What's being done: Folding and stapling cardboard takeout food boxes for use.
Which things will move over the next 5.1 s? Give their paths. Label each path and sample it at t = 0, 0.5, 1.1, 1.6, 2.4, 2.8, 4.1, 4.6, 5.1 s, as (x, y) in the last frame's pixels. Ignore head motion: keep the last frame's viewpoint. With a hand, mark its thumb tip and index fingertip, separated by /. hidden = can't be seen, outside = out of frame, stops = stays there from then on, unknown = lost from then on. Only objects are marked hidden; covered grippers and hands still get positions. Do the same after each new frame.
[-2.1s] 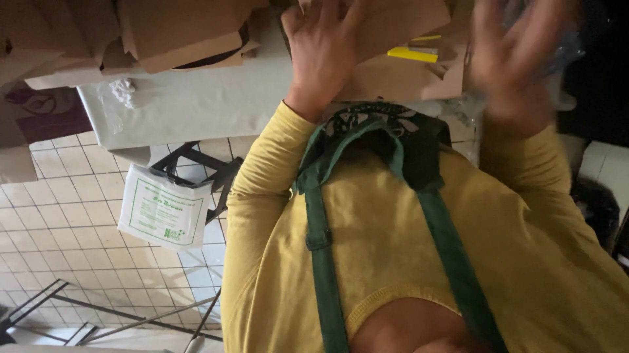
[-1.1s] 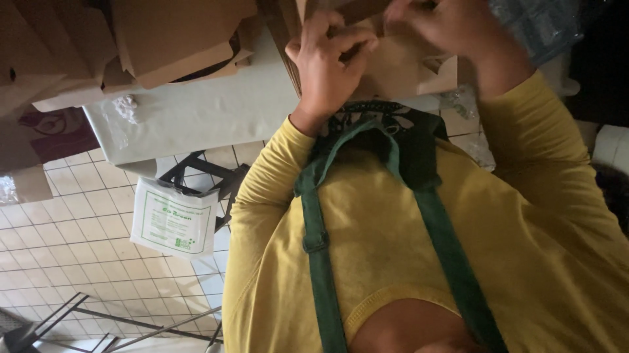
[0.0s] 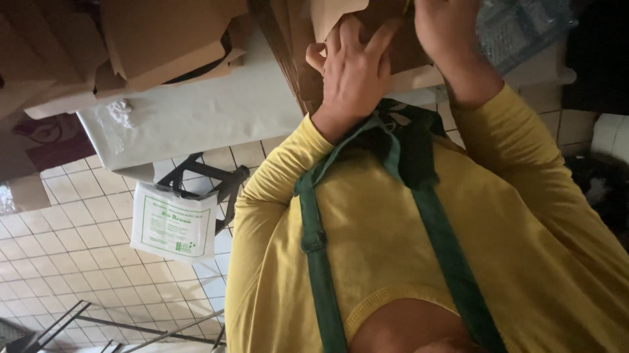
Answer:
yellow stapler: hidden hidden (410, 15) (413, 16) (419, 18) (419, 18) (419, 18) (469, 40) (497, 52)
brown cardboard takeout box: (378, 34) (378, 41) (371, 36) (349, 63) (356, 55) (363, 64) (170, 81) (138, 40) (138, 40)
brown cardboard takeout box: (413, 74) (413, 74) (413, 74) (413, 74) (413, 74) (413, 74) (413, 74) (378, 52) (360, 48)
clear plastic compartment tray: hidden hidden hidden hidden (481, 56) (367, 54) hidden hidden hidden
left hand: (382, 51)/(396, 18) (372, 52)/(370, 30) (354, 70)/(354, 43) (295, 75)/(293, 66) (308, 72)/(303, 43) (300, 37)/(306, 4) (148, 130)/(142, 122) (394, 88)/(397, 70) (395, 94)/(406, 77)

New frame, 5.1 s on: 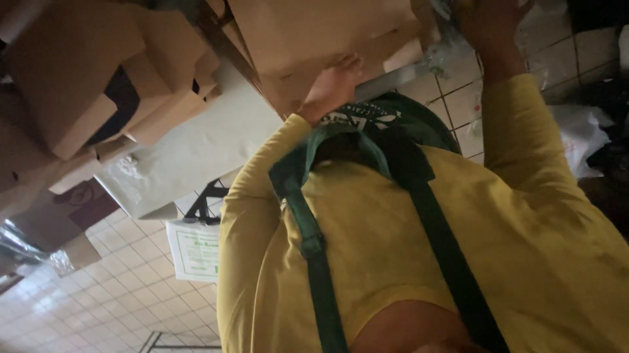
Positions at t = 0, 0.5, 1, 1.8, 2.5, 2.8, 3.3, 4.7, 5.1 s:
yellow stapler: (464, 5) outside (453, 5) (410, 47) (410, 47) hidden hidden hidden (377, 17)
brown cardboard takeout box: (324, 34) (328, 31) (309, 48) (312, 36) (314, 33) (314, 27) (324, 28) (309, 39) (328, 41)
left hand: (357, 79)/(364, 60) (311, 32)/(304, 33) (267, 97)/(260, 91) (247, 62)/(234, 51) (285, 69)/(283, 64) (280, 68)/(269, 42) (307, 68)/(298, 59) (335, 73)/(328, 42) (320, 78)/(309, 64)
right hand: (470, 13)/outside outside (334, 49)/(319, 10) (302, 101)/(303, 70) (300, 78)/(311, 67) outside (358, 6)/(360, 2) unknown

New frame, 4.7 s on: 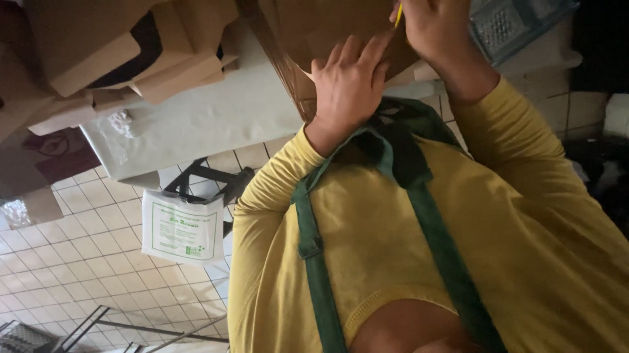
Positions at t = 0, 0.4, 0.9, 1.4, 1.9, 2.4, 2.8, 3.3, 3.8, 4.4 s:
yellow stapler: hidden (423, 18) (397, 7) outside (415, 48) stops
brown cardboard takeout box: (349, 29) (363, 37) (351, 37) (338, 33) (362, 29) (326, 35) (325, 30) (331, 38) (341, 32) (366, 27)
left hand: (384, 63)/(386, 28) (370, 65)/(363, 48) (375, 70)/(361, 71) (278, 49)/(282, 62) (275, 62)/(265, 44) (294, 33)/(277, 17) (290, 32)/(262, 10) (308, 19)/(296, 10) (325, 33)/(322, 21) (354, 42)/(347, 30)

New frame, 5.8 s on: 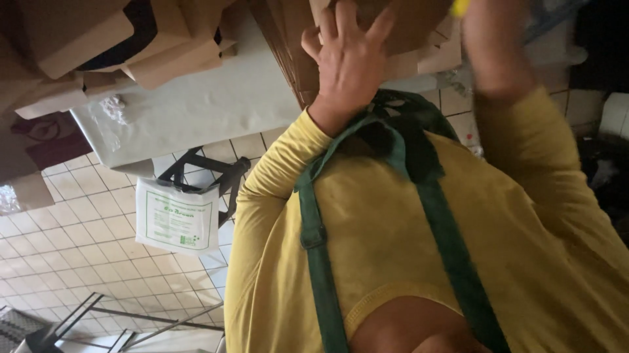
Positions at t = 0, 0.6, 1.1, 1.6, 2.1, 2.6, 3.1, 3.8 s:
yellow stapler: (459, 7) hidden hidden hidden (441, 35) stops
brown cardboard takeout box: (388, 24) (386, 31) (379, 30) (376, 24) (329, 32) stops
clear plastic compartment tray: (526, 22) (526, 22) (526, 22) (505, 35) (492, 43) (484, 48) (480, 50) (487, 66)
left hand: (372, 41)/(390, 4) (382, 43)/(379, 2) (380, 71)/(376, 38) (347, 74)/(339, 16) (290, 48)/(285, 54) (302, 51)/(292, 59) (300, 57)/(293, 62) (305, 57)/(295, 64)

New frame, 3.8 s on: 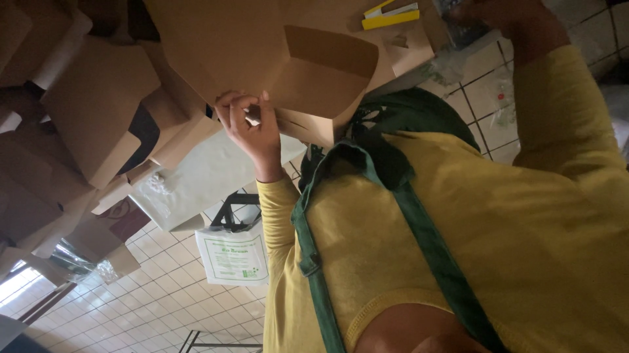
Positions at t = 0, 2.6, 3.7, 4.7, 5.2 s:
yellow stapler: (390, 16) (390, 16) hidden (372, 16) (381, 18)
brown cardboard takeout box: (280, 64) (279, 92) (255, 126) (106, 144) (84, 154)
brown cardboard takeout box: (393, 44) (393, 44) (393, 44) (393, 44) (339, 40)
clear plastic compartment tray: (462, 22) (306, 83) hidden hidden hidden
left hand: (265, 94)/(258, 104) (244, 104)/(192, 91) (152, 180)/(134, 155) (149, 125)/(133, 120) (374, 85)/(367, 56)
right hand: (454, 15)/(454, 14) (375, 9)/(365, 26) (319, 79)/(299, 49) (405, 17)/outside outside

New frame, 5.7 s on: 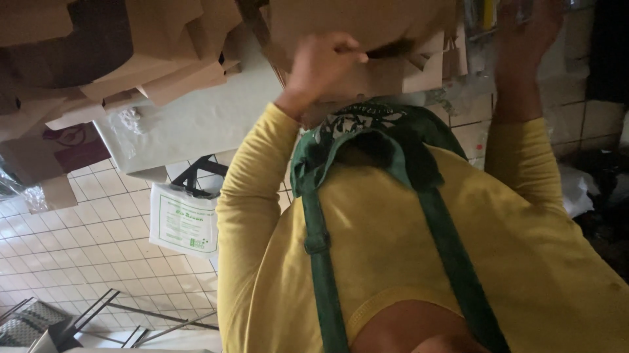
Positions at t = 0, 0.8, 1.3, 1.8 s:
brown cardboard takeout box: (364, 24) (372, 26) (357, 12) (356, 8)
left hand: (362, 55)/(359, 50) (337, 15)/(346, 3) (312, 59)/(296, 56) (303, 35)/(288, 17)
right hand: outside (396, 61)/(392, 58) (405, 29)/outside (375, 48)/(378, 16)

